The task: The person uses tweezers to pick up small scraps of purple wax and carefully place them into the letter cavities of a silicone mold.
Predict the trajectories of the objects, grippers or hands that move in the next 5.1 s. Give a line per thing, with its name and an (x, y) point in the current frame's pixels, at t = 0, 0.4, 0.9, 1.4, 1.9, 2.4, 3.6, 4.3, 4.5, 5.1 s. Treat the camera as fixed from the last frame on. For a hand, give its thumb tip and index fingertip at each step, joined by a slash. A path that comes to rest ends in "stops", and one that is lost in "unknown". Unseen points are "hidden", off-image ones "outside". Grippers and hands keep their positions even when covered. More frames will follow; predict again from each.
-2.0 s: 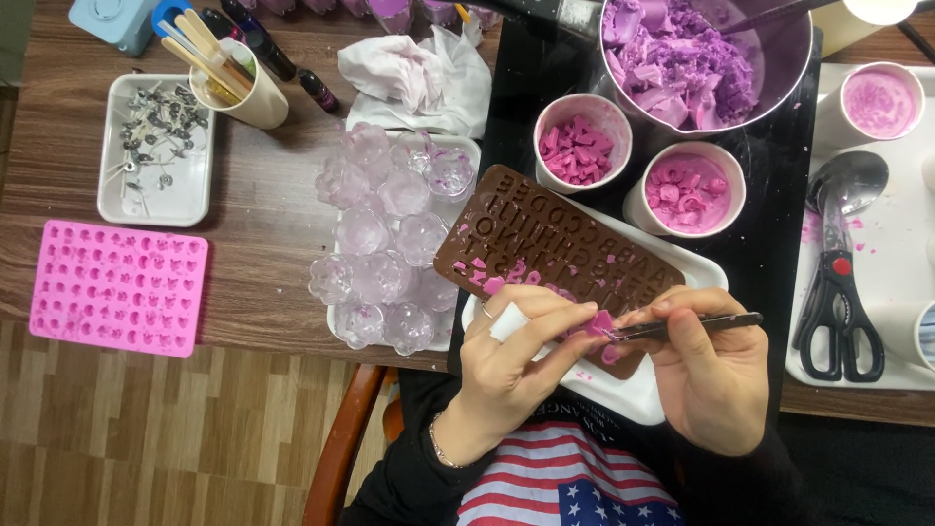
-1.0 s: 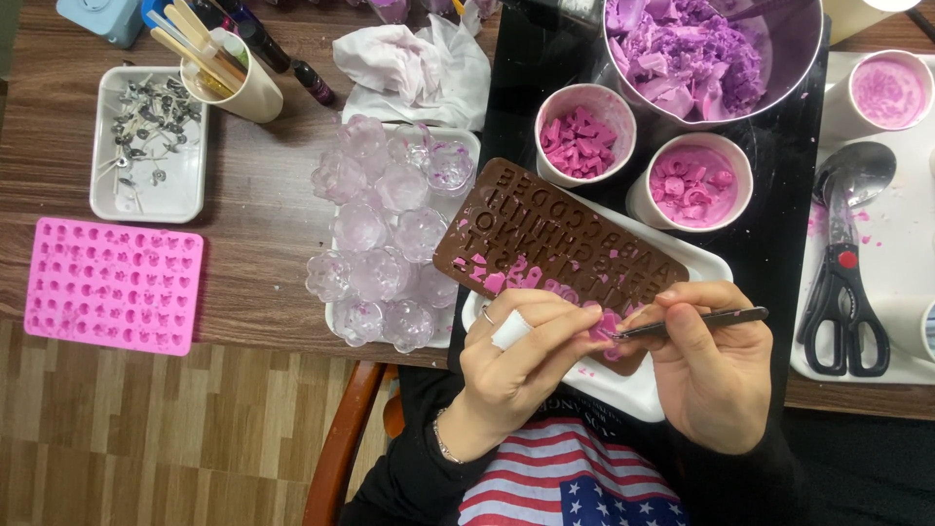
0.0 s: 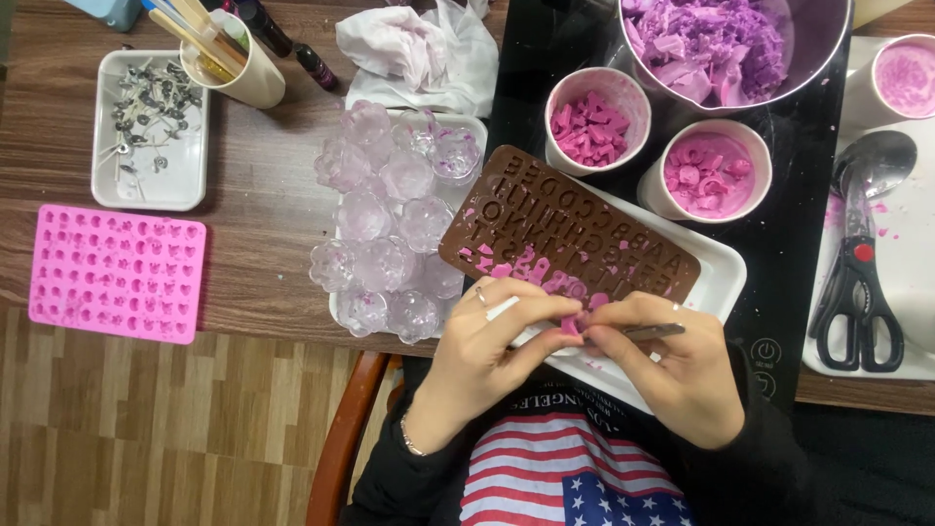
dark metal tweezers: (637, 332) (636, 333) (647, 336) (696, 323) (686, 320) (697, 335) (701, 329) stops
small pink wax piece: (571, 326) (567, 335) (561, 336) (583, 326) (590, 329) (590, 331) (590, 325) (592, 334) stops
left hand: (575, 344)/(569, 304) (568, 353)/(569, 316) (563, 354)/(563, 321) (592, 345)/(565, 310) (597, 345)/(574, 308) (600, 347)/(575, 309) (578, 334)/(589, 303) (576, 340)/(586, 316) (573, 337)/(583, 313) (579, 342)/(586, 316)
right hand: (597, 336)/(589, 318) (595, 339)/(591, 322) (607, 340)/(604, 325) (682, 315)/(668, 301) (675, 310)/(660, 299) (672, 325)/(668, 309) (678, 320)/(675, 300) (678, 322)/(674, 310) (683, 319)/(679, 305) (681, 315)/(675, 292)

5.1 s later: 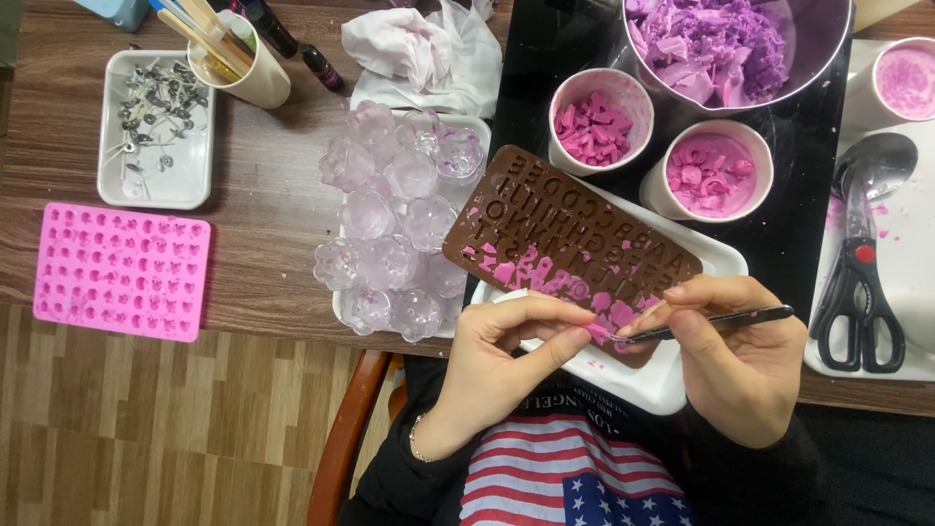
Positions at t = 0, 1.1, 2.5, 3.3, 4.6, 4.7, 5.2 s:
dark metal tweezers: (703, 326) (699, 319) (698, 319) (752, 272) (668, 295) stops
small pink wax piece: (598, 332) (598, 331) (603, 341) (594, 176) hidden hidden hidden
left hand: (580, 341)/(587, 315) (583, 344)/(587, 319) (602, 367)/(605, 321) (597, 192)/(595, 147) (499, 277)/(468, 224) (492, 275)/(457, 219) (508, 284)/(482, 229)
right hand: (682, 315)/(676, 292) (673, 310)/(663, 289) (684, 309)/(669, 284) (740, 254)/(728, 243) (632, 300)/(625, 279) (628, 301)/(623, 279) (638, 294)/(632, 276)

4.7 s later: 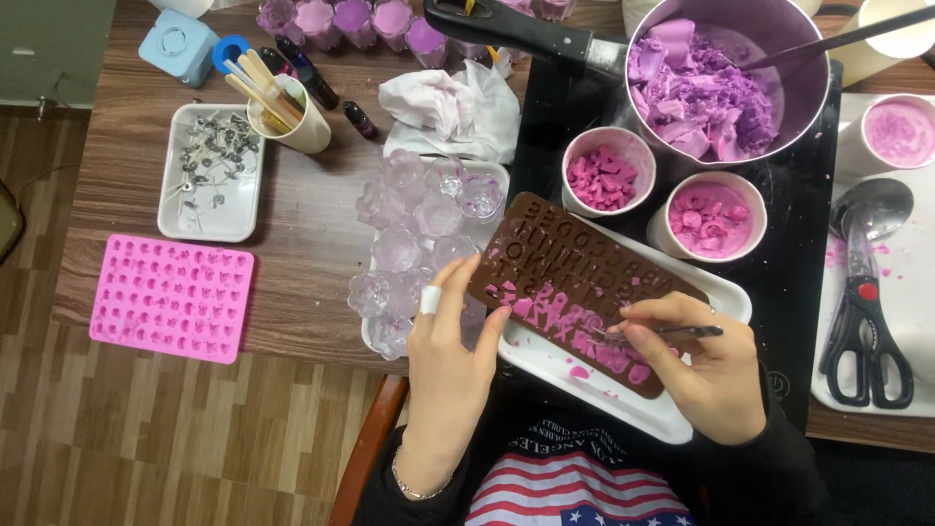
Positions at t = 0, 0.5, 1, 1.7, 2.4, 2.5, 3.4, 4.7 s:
brown silicone alphabet mold: (587, 295) (587, 302) (600, 305) (613, 297) (615, 297) (615, 297) (611, 303) (618, 292)
dark metal tweezers: (665, 330) (671, 328) (666, 335) (624, 364) (635, 370) (638, 373) (754, 318) (654, 364)
small pink wax scrap: hidden hidden hidden (565, 323) (567, 321) (567, 321) (661, 276) hidden
left hand: (503, 307)/(471, 256) (517, 315)/(494, 265) (531, 337)/(494, 273) (545, 343)/(500, 283) (554, 338)/(507, 300) (554, 337)/(508, 301) (535, 325)/(499, 296) (555, 328)/(517, 296)
right hand: (631, 334)/(626, 313) (640, 327)/(635, 310) (636, 330)/(633, 315) (574, 350)/(574, 322) (575, 348)/(574, 319) (577, 347)/(576, 319) (674, 291)/(673, 274) (581, 341)/(586, 311)

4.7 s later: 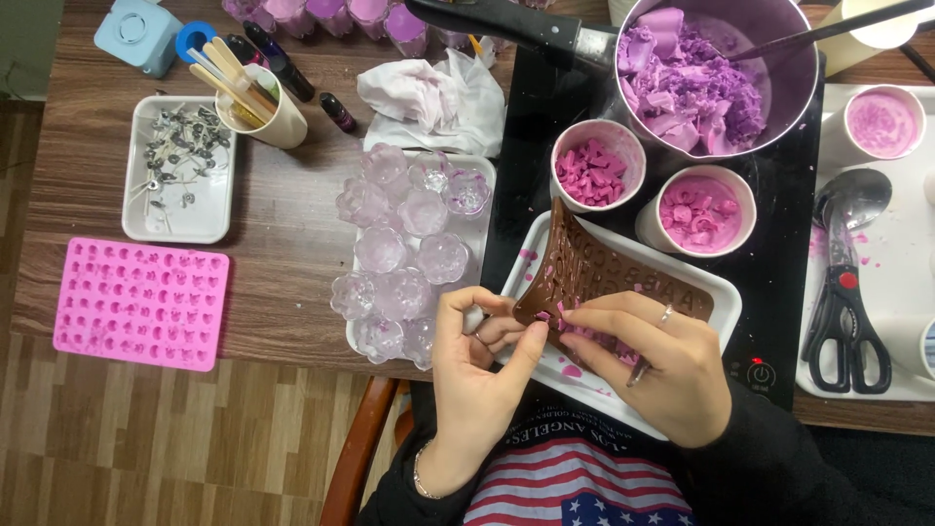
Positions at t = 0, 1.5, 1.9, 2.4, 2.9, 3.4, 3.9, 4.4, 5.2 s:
dark metal tweezers: (641, 367) hidden hidden (619, 378) (622, 389) (635, 384) stops
left hand: (541, 331)/(502, 300) (539, 332)/(469, 293) (539, 330)/(467, 287) (537, 327)/(459, 288) (532, 324)/(451, 277) (534, 328)/(455, 270) (535, 329)/(460, 270) (541, 325)/(479, 273) (537, 324)/(479, 281)

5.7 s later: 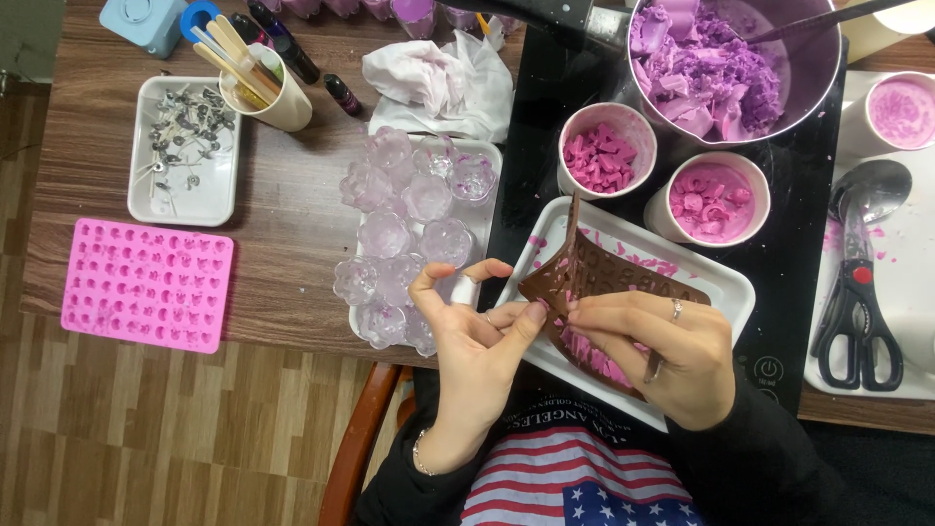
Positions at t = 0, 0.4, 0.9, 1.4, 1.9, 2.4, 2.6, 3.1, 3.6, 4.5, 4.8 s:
dark metal tweezers: (652, 365) (680, 343) (700, 347) (709, 371) (704, 379) (702, 375) (709, 358) (695, 337) (688, 330) (688, 194) (693, 281)
small pink wax letter: (571, 310) (588, 311) (603, 317) (604, 333) (602, 335) (602, 335) (606, 336) (616, 325) (615, 321) (635, 157) hidden
left hand: (535, 311)/(459, 263) (523, 311)/(461, 263) (565, 331)/(549, 297) (596, 344)/(598, 318) (592, 337)/(590, 320) (593, 336)/(590, 319) (597, 339)/(595, 322) (605, 330)/(603, 316) (605, 324)/(600, 310) (570, 297)/(572, 273) (547, 293)/(542, 266)
right hand: (583, 330)/(581, 311) (602, 329)/(602, 308) (616, 332)/(626, 292) (620, 344)/(636, 310) (608, 353)/(616, 323) (612, 349)/(613, 322) (619, 353)/(615, 321) (622, 340)/(616, 315) (622, 332)/(618, 313) (646, 172)/(643, 149) (633, 271)/(635, 245)

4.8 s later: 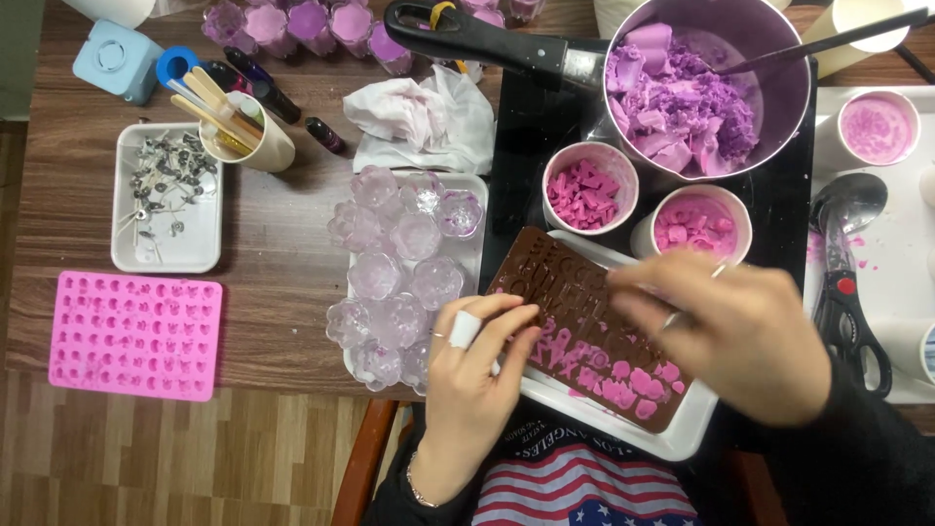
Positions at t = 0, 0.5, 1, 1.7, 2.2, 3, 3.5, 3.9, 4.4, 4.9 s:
brown silicone alphabet mold: (589, 327) (588, 329) (591, 330) (599, 323) (611, 300) (646, 321) (656, 359) (666, 329) (624, 354) (646, 432)
dark metal tweezers: (676, 320) (707, 349) (702, 337) (766, 361) (762, 395) (858, 382) (868, 426) (898, 435) (804, 440) hidden
left hand: (536, 333)/(529, 308) (527, 353)/(515, 324) (577, 389)/(576, 375) (551, 340)/(480, 264) (544, 366)/(558, 346) (516, 343)/(507, 317) (564, 347)/(564, 334) (581, 373)/(592, 344) (575, 386)/(573, 322) (616, 434)/(642, 373)
right hand: (618, 311)/(618, 285) (661, 349)/(675, 316) (664, 348)/(674, 296) (703, 356)/(701, 331) (698, 364)/(701, 340) (762, 344)/(776, 322) (744, 387)/(760, 364) (765, 386)/(787, 367) (714, 448)/(713, 414) (711, 330)/(681, 274)

